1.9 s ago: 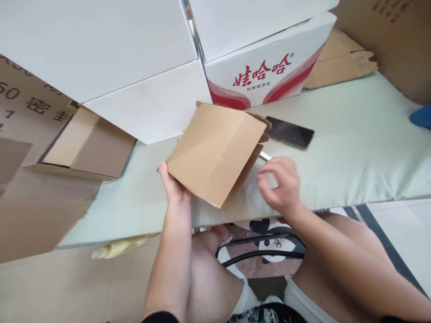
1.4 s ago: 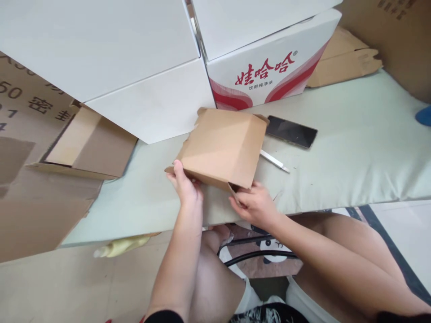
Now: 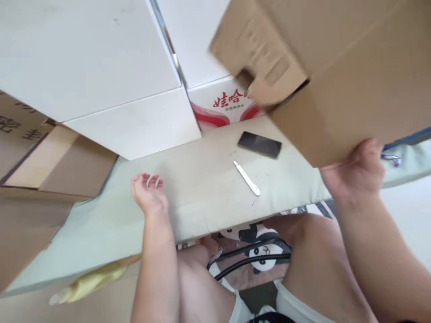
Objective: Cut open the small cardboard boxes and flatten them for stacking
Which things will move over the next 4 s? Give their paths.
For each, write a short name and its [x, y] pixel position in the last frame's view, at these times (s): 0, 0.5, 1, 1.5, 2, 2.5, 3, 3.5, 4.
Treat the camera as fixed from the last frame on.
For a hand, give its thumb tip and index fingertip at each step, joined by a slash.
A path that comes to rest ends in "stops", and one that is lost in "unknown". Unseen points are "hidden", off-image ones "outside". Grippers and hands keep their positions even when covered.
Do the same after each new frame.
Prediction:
small brown cardboard box: [330, 76] [362, 37] [292, 83] stops
small brown cardboard box: [62, 163] [62, 163] [62, 163] [62, 163] [71, 180] [111, 197] [225, 176] [221, 168] [216, 169]
left hand: [142, 176]/[140, 179] [179, 166]/[178, 171] [180, 169]/[181, 172] [121, 206]/[119, 207] [90, 221]/[94, 220] outside [195, 201]/[204, 193] [197, 191]/[201, 188] [229, 205]/[235, 178]
right hand: [365, 139]/[353, 129] [353, 77]/[348, 67] [271, 160]/[272, 163] [141, 184]/[142, 182] [39, 200]/[47, 189] [103, 226]/[111, 219] [220, 224]/[220, 223] [233, 183]/[233, 175] [237, 194]/[228, 170]

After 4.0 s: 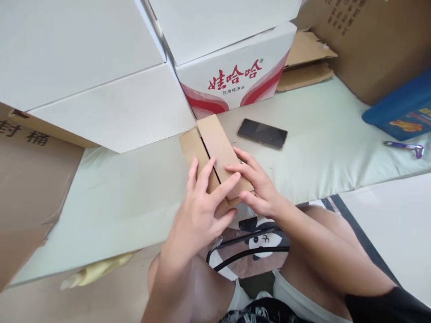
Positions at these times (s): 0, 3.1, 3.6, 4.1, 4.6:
small brown cardboard box: [214, 163] hidden hidden [182, 175] [180, 171]
white utility knife: hidden [236, 176] [229, 173] [231, 173] [225, 173]
right hand: [237, 197]/[226, 167] [232, 175]/[225, 175] [231, 179]/[223, 185] [234, 178]/[233, 193] [228, 180]/[226, 193]

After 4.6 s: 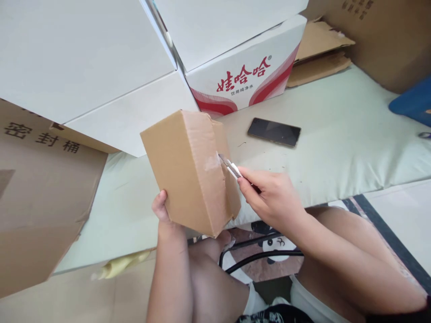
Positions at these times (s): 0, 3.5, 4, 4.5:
small brown cardboard box: [191, 172] [197, 193] [201, 184] [221, 162]
white utility knife: [236, 172] [285, 184] stops
right hand: [239, 180]/[237, 192] [238, 236]/[231, 158] [225, 205]/[237, 156] [232, 187]/[241, 150]

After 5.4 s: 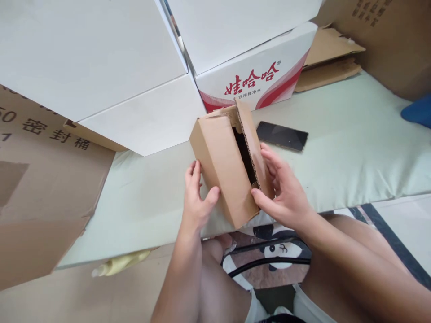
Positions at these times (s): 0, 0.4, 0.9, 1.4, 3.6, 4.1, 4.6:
small brown cardboard box: [230, 163] [214, 168] [216, 156] [240, 150] [261, 201] [187, 169] [206, 168]
white utility knife: [292, 188] [292, 188] [292, 188] [292, 188] [292, 188] [292, 188] [300, 159]
left hand: [218, 184]/[202, 160] [224, 192]/[166, 158] [207, 194]/[181, 172] [226, 190]/[214, 168] [221, 209]/[216, 167] [162, 187]/[134, 171] [202, 199]/[186, 176]
right hand: [249, 191]/[257, 151] [253, 205]/[244, 171] [254, 188]/[240, 180] [258, 200]/[251, 194] unknown

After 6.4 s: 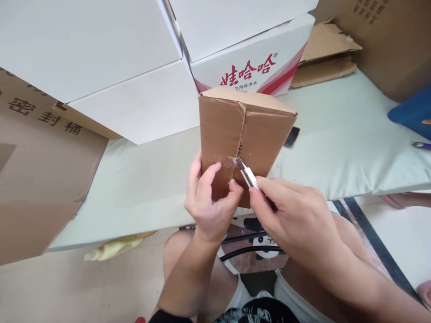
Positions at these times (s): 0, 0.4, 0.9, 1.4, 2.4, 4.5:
small brown cardboard box: [244, 142] [236, 143] [206, 153] [210, 150] [228, 142] [223, 182]
white utility knife: [251, 179] [247, 179] [274, 151] [274, 183] stops
left hand: [226, 179]/[220, 164] [224, 177]/[215, 161] [177, 171]/[165, 160] [165, 163]/[160, 163] [205, 183]/[206, 175] [164, 175]/[159, 181]
right hand: [254, 188]/[256, 207] [252, 188]/[256, 206] [268, 156]/[273, 156] [260, 148]/[247, 149] [263, 141]/[270, 149] [267, 161]/[266, 160]

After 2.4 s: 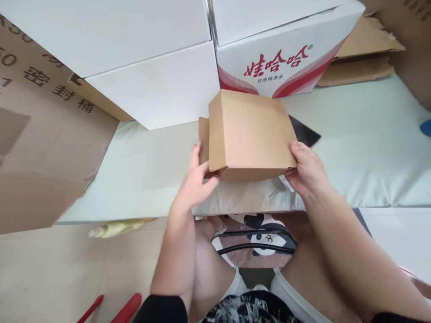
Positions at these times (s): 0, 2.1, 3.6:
small brown cardboard box: [248, 136] [239, 177] [229, 155]
left hand: [218, 176]/[220, 167] [182, 163]/[173, 168] [178, 173]/[173, 158]
right hand: [288, 139]/[290, 149] [286, 160]/[285, 160] [288, 174]/[276, 158]

